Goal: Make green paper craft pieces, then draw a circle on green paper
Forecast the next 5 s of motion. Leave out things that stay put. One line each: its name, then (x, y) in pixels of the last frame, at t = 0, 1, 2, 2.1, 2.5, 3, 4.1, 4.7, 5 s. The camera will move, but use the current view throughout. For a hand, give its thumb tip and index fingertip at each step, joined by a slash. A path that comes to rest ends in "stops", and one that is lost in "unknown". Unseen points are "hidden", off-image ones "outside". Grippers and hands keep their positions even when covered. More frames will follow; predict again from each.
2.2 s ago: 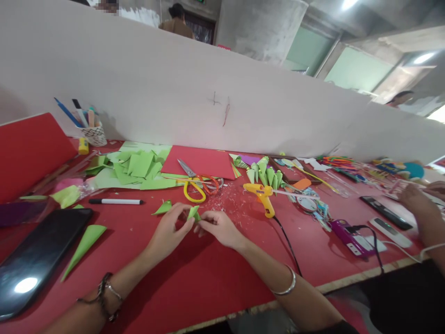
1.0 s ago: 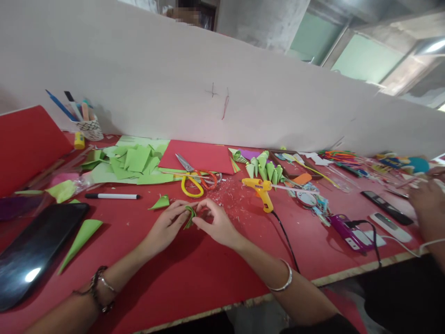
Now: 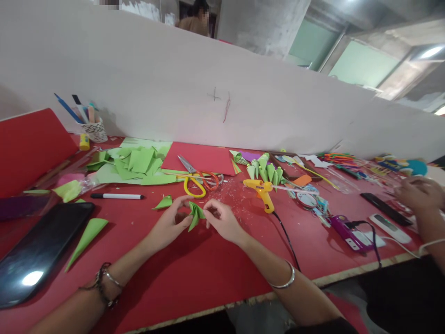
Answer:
green folded paper cone cluster: (195, 214) (195, 211) (196, 217) (195, 217) (192, 202) (183, 196) stops
green folded paper cone cluster: (165, 202) (165, 202) (165, 202) (164, 204) (167, 201) (185, 222) (192, 217) (195, 214) (195, 215)
left hand: (191, 213)/(193, 201) (187, 214)/(185, 218) (172, 207)/(171, 187) (172, 210)/(173, 189) (174, 204)/(174, 188) (192, 225)/(195, 204) (191, 220)/(195, 203) (198, 221)/(199, 205) (197, 219)/(198, 207)
right hand: (204, 211)/(206, 214) (210, 205)/(211, 205) (195, 231)/(201, 211) (193, 235)/(198, 203) (188, 212)/(189, 193) (191, 219)/(190, 202) (198, 226)/(201, 216) stops

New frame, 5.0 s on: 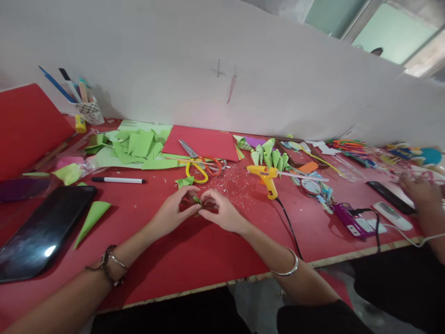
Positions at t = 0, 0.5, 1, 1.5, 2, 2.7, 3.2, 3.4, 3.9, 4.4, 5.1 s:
light green paper cone bunch: (282, 161) (282, 161) (282, 161) (282, 161) (282, 161) (282, 161) (282, 161) (282, 161) (275, 154) (280, 150) (288, 141)
left hand: (199, 205)/(200, 192) (192, 205)/(199, 189) (197, 208)/(203, 191) (195, 205)/(199, 189) (195, 203)/(197, 186) (192, 201)/(192, 188) stops
right hand: (200, 211)/(202, 204) (201, 210)/(204, 203) (200, 208)/(203, 204) (195, 218)/(198, 202) (195, 220)/(200, 205) (205, 204)/(202, 207) unknown

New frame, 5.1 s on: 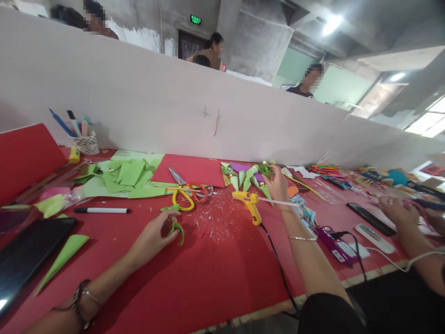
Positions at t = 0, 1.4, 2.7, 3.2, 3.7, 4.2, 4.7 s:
light green paper cone bunch: (266, 170) (270, 206) (269, 208) (266, 192) (267, 189) stops
right hand: (262, 176)/(267, 166) (263, 192)/(267, 198) (269, 194)/(270, 197) (268, 203)/(268, 200) unknown

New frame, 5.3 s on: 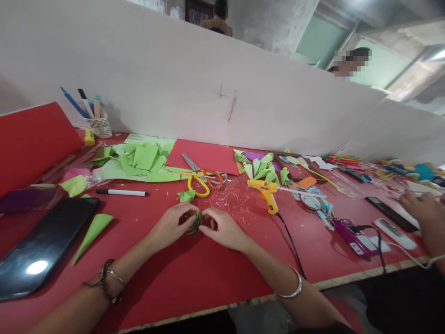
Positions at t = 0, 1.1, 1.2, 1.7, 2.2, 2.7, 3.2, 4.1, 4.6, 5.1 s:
green folded paper cone cluster: (186, 196) (186, 196) (186, 198) (194, 198) (201, 212) (199, 209) (202, 212) (205, 217) (205, 207) (192, 199)
green folded paper cone cluster: (195, 221) (206, 219) (205, 218) (208, 216) (209, 221) (204, 226) (209, 221) (209, 219) (212, 222) (212, 222)
left hand: (196, 216)/(200, 216) (173, 204)/(184, 189) (177, 205)/(185, 189) (188, 199)/(189, 190) (196, 207)/(202, 196) (184, 207)/(203, 200) (190, 206)/(204, 197) (199, 219)/(194, 222) (194, 214)/(191, 216) (181, 209)/(182, 210)
right hand: (201, 227)/(201, 222) (214, 214)/(207, 214) (214, 213)/(207, 212) (208, 223)/(206, 205) (212, 219)/(208, 205) (212, 222)/(205, 214) (214, 216)/(217, 219) (215, 217)/(217, 221) (225, 211)/(224, 211) (270, 205)/(274, 198)

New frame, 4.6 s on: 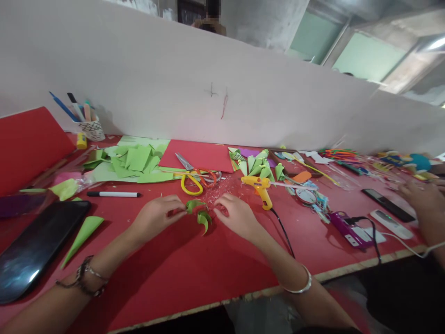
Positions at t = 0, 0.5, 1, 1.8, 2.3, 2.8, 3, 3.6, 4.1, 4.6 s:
green folded paper cone cluster: (194, 205) (181, 197) (174, 196) (178, 199) stops
yellow hot glue gun: (261, 187) (260, 186) (255, 181) (221, 195) (219, 196) (220, 196) (221, 195) (221, 195) (222, 193) (223, 192)
left hand: (186, 213)/(183, 215) (171, 208)/(173, 209) (165, 208)/(168, 208) (167, 212)/(171, 213) stops
right hand: (218, 208)/(217, 209) (264, 201)/(268, 194) (246, 193)/(252, 194) (217, 210)/(223, 208) (222, 212)/(226, 210) (224, 211)/(225, 209) (224, 211)/(222, 205) (225, 210)/(222, 204) (224, 208)/(224, 202) (226, 207)/(224, 201)

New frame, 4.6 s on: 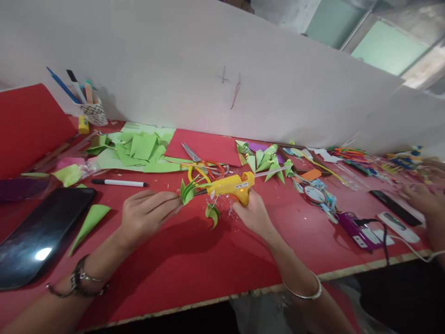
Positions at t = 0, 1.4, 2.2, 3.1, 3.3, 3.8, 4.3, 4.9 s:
green folded paper cone cluster: (187, 192) (185, 185) (185, 193) (191, 202) (193, 204) (199, 208) stops
green folded paper cone cluster: (212, 214) (212, 214) (212, 214) (210, 216) (208, 213) (205, 212) stops
yellow hot glue gun: (234, 186) (273, 184) stops
left hand: (179, 204)/(179, 206) (175, 198)/(174, 197) (178, 199)/(176, 202) (185, 208)/(182, 214) (187, 210)/(185, 214) (193, 213)/(192, 215) stops
right hand: (235, 201)/(233, 196) (270, 193)/(270, 189) (226, 212)/(233, 214) (213, 214)/(214, 205) (214, 213)/(214, 209) (212, 213)/(212, 215) (212, 214)/(212, 217) (211, 215)/(212, 220)

